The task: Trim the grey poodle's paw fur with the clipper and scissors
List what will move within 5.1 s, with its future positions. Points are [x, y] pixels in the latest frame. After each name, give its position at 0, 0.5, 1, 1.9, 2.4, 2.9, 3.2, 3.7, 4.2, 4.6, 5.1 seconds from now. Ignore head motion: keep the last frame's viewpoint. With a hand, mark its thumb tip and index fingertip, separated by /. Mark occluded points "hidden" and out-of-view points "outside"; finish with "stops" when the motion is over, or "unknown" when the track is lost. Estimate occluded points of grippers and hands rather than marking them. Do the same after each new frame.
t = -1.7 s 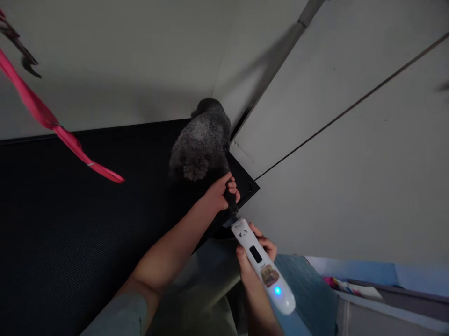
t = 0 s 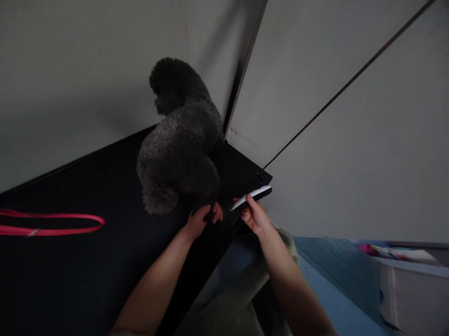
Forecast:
white electric pet clipper: [251, 197] [257, 208] [254, 198] [252, 197] [250, 204] [259, 216] [268, 219] [262, 211] [263, 222] [274, 221] [275, 218]
grey poodle: [180, 145] [180, 146] [181, 148] [179, 155] [180, 157] [179, 157] [177, 158] [178, 157] [176, 159] [184, 158] [181, 153]
right hand: [246, 194]/[242, 199] [248, 206]/[249, 203] [248, 193]/[248, 196] [249, 195]/[250, 192] [247, 200]/[246, 202] [251, 216]/[258, 204] [262, 218]/[266, 207] [259, 211]/[259, 203] [256, 220]/[262, 213] [271, 219]/[270, 212] [267, 216]/[272, 210]

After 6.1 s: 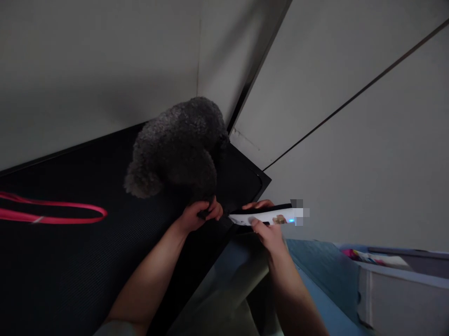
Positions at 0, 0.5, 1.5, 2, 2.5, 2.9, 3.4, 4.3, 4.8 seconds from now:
white electric pet clipper: [265, 217] [260, 211] [211, 240] [225, 242] [253, 310] outside outside [277, 326] [278, 328]
grey poodle: [180, 147] [178, 147] [180, 143] [187, 156] [196, 174] [219, 223] [217, 209] [215, 165] [224, 167]
right hand: [251, 216]/[258, 208] [252, 208]/[253, 204] [210, 244]/[205, 228] [215, 245]/[215, 235] [268, 292]/[247, 289] outside outside [246, 310]/[264, 290] [249, 310]/[272, 298]

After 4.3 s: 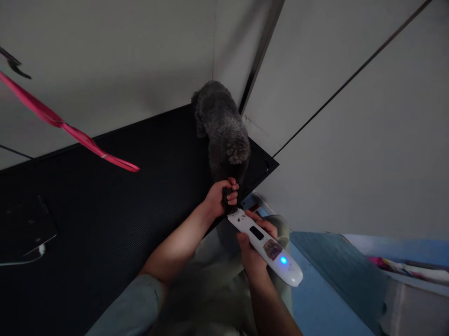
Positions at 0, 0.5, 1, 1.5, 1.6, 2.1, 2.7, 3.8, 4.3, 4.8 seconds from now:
white electric pet clipper: [264, 245] [265, 248] [263, 264] [277, 270] [291, 267] [276, 258] [286, 251] [268, 250] [258, 254] [268, 239]
grey poodle: [223, 131] [230, 132] [238, 136] [234, 137] [233, 137] [231, 134] [226, 134] stops
left hand: [232, 188]/[233, 184] [241, 189]/[241, 184] [248, 189]/[245, 184] [244, 190]/[242, 184] [242, 190]/[239, 184] [241, 187]/[238, 182] [235, 184]/[232, 179] [231, 182]/[230, 177] [230, 182]/[229, 177] [227, 182]/[225, 178]
right hand: [240, 232]/[257, 224] [244, 236]/[262, 229] [249, 251]/[259, 244] [255, 256]/[268, 246] [267, 253]/[283, 241] [255, 246]/[271, 236] [261, 239]/[275, 228] [249, 241]/[255, 228] [239, 242]/[237, 231] [241, 238]/[247, 222]

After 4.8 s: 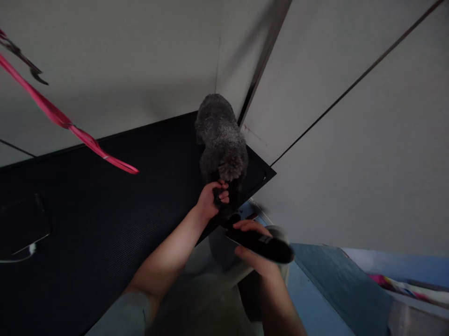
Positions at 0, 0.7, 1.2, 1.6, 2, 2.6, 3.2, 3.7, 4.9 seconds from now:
white electric pet clipper: [260, 245] [244, 208] [260, 216] [259, 221] [264, 223] [265, 230] [266, 228] [262, 235] hidden
left hand: [223, 186]/[221, 182] [223, 187]/[222, 183] [218, 187]/[216, 186] [221, 185]/[219, 183] [222, 187]/[220, 183] [222, 188]/[221, 183] [225, 188]/[223, 185] [233, 183]/[234, 184] [250, 186]/[248, 194]
right hand: [234, 243]/[240, 227] [227, 216]/[231, 208] [252, 216]/[255, 210] [255, 217]/[254, 215] [255, 216]/[257, 213] [254, 223]/[261, 219] [247, 219]/[259, 215] [241, 224]/[256, 216] unknown

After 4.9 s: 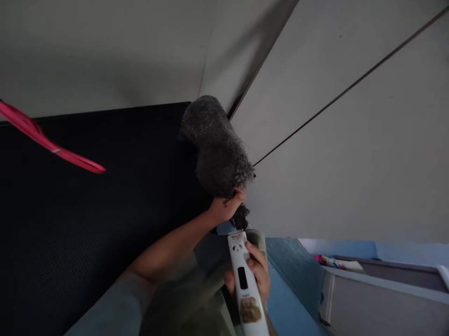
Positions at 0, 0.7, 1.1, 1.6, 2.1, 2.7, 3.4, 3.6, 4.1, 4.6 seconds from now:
white electric pet clipper: hidden [240, 280] [251, 283] [266, 278] [278, 266] [287, 254] [283, 253] [279, 252] [277, 267] [267, 273]
left hand: [244, 194]/[241, 201] [243, 190]/[238, 203] [238, 188]/[238, 203] [240, 188]/[238, 202] [236, 185]/[234, 200] [236, 185]/[236, 201] unknown

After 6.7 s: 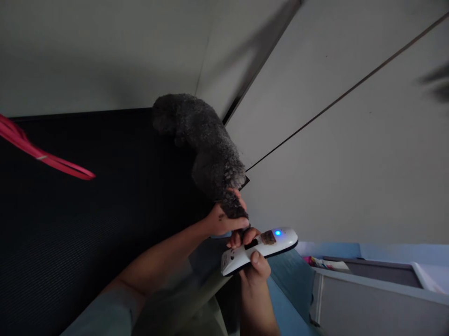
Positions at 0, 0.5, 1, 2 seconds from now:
white electric pet clipper: [258, 250] hidden hidden [247, 282]

